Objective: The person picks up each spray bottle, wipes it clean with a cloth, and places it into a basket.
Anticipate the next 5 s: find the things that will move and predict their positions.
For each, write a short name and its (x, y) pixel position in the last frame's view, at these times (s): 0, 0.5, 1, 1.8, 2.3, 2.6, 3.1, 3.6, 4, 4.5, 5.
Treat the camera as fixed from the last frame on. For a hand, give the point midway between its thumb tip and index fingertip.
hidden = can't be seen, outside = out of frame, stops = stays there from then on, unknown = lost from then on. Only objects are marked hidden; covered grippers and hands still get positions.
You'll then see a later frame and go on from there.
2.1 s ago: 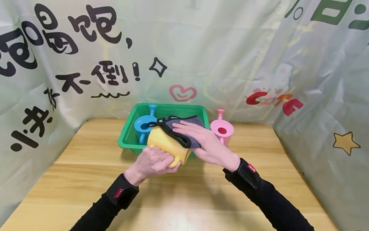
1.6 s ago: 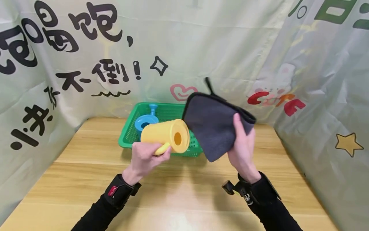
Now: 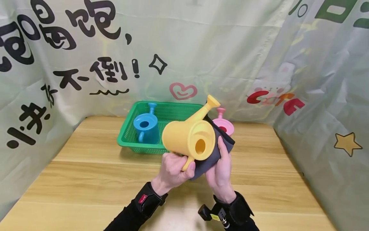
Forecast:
yellow watering can: (189, 138) (187, 137) (182, 133) (174, 127) (165, 124) (166, 126) (165, 123) (162, 122) (168, 121) (193, 131) (183, 125)
dark gray cloth: (213, 151) (213, 150) (205, 154) (200, 154) (214, 141) (215, 141) (217, 140) (222, 139) (219, 139) (218, 137) (212, 134)
left hand: (192, 167) (192, 165) (186, 162) (174, 155) (155, 145) (155, 143) (156, 140) (150, 135) (156, 134) (175, 143) (173, 141)
right hand: (220, 133) (220, 133) (213, 135) (213, 137) (233, 130) (234, 129) (236, 129) (241, 129) (238, 129) (219, 133) (199, 143)

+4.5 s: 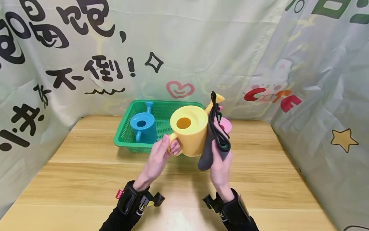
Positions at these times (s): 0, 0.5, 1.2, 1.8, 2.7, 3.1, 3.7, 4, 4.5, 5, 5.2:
yellow watering can: (190, 130) (180, 125) (176, 127) (176, 126) (169, 116) (172, 117) (177, 123) (179, 122) (179, 119) (178, 125) (178, 128)
dark gray cloth: (215, 136) (210, 134) (205, 134) (200, 133) (237, 132) (241, 131) stops
left hand: (172, 143) (169, 141) (168, 142) (167, 142) (155, 119) (158, 111) (169, 115) (171, 115) (172, 113) (172, 122) (171, 119)
right hand: (217, 132) (196, 143) (192, 143) (193, 141) (260, 120) (265, 121) stops

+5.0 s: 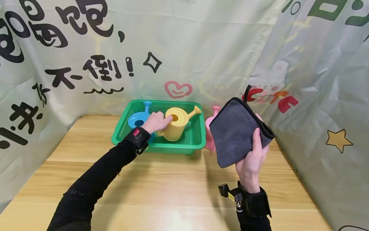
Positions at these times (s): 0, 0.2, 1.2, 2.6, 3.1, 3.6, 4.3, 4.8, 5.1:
yellow watering can: (175, 124) (175, 127) (181, 126) (164, 122) stops
pink watering can: (209, 133) (209, 133) (209, 133) (209, 133) (209, 133) (209, 133) (218, 129) (219, 130) (224, 124)
dark gray cloth: (239, 131) (240, 131) (248, 130) (246, 131) (264, 130) (270, 131) (269, 131) (270, 131) (273, 132)
left hand: (169, 122) (169, 119) (179, 121) (164, 117) (211, 129) (223, 149) (226, 141) (228, 141) (229, 136)
right hand: (261, 121) (262, 121) (272, 121) (272, 121) (293, 124) (299, 126) (299, 126) (300, 127) (303, 127)

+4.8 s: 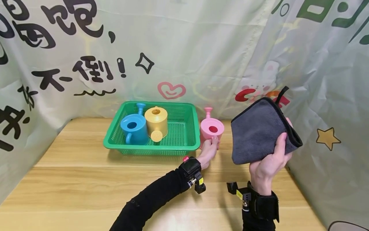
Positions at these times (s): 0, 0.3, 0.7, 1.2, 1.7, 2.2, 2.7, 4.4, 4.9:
pink watering can: (212, 131) (217, 126) (215, 113) (199, 127) (183, 131) (180, 130) (174, 126) (180, 129) (187, 133)
dark gray cloth: (262, 131) (265, 131) (264, 130) (239, 130) (211, 134) (209, 133) (199, 139) (206, 140) (206, 140)
left hand: (222, 141) (223, 136) (219, 128) (191, 142) (176, 153) (176, 154) (175, 155) (186, 160) (189, 164)
right hand: (291, 126) (294, 126) (291, 126) (260, 121) (213, 129) (200, 136) (185, 150) (195, 149) unknown

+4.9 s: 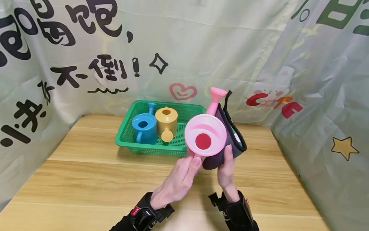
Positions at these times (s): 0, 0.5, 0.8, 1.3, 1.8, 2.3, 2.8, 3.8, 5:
pink watering can: (205, 135) (198, 130) (196, 130) (191, 129) (196, 134) (182, 130) (181, 130) (184, 128) (186, 129)
dark gray cloth: (220, 143) (220, 143) (220, 139) (218, 132) (221, 133) (211, 134) stops
left hand: (202, 166) (199, 162) (196, 161) (185, 151) (186, 151) (181, 144) (181, 144) (184, 147) (185, 150)

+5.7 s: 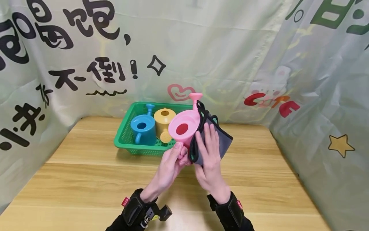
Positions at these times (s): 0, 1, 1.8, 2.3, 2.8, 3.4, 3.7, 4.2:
pink watering can: (184, 130) (199, 134) (189, 132) (190, 136) (197, 143) (191, 144) (191, 145) (196, 147)
dark gray cloth: (209, 135) (222, 144) (241, 136) (234, 139) (232, 138) (223, 138) (223, 139) (225, 143)
left hand: (185, 151) (195, 161) (194, 157) (193, 161) (197, 170) (196, 170) (196, 170) (198, 173)
right hand: (200, 142) (232, 131) (258, 130) (248, 131) (238, 130) (209, 145) (210, 145) (214, 142)

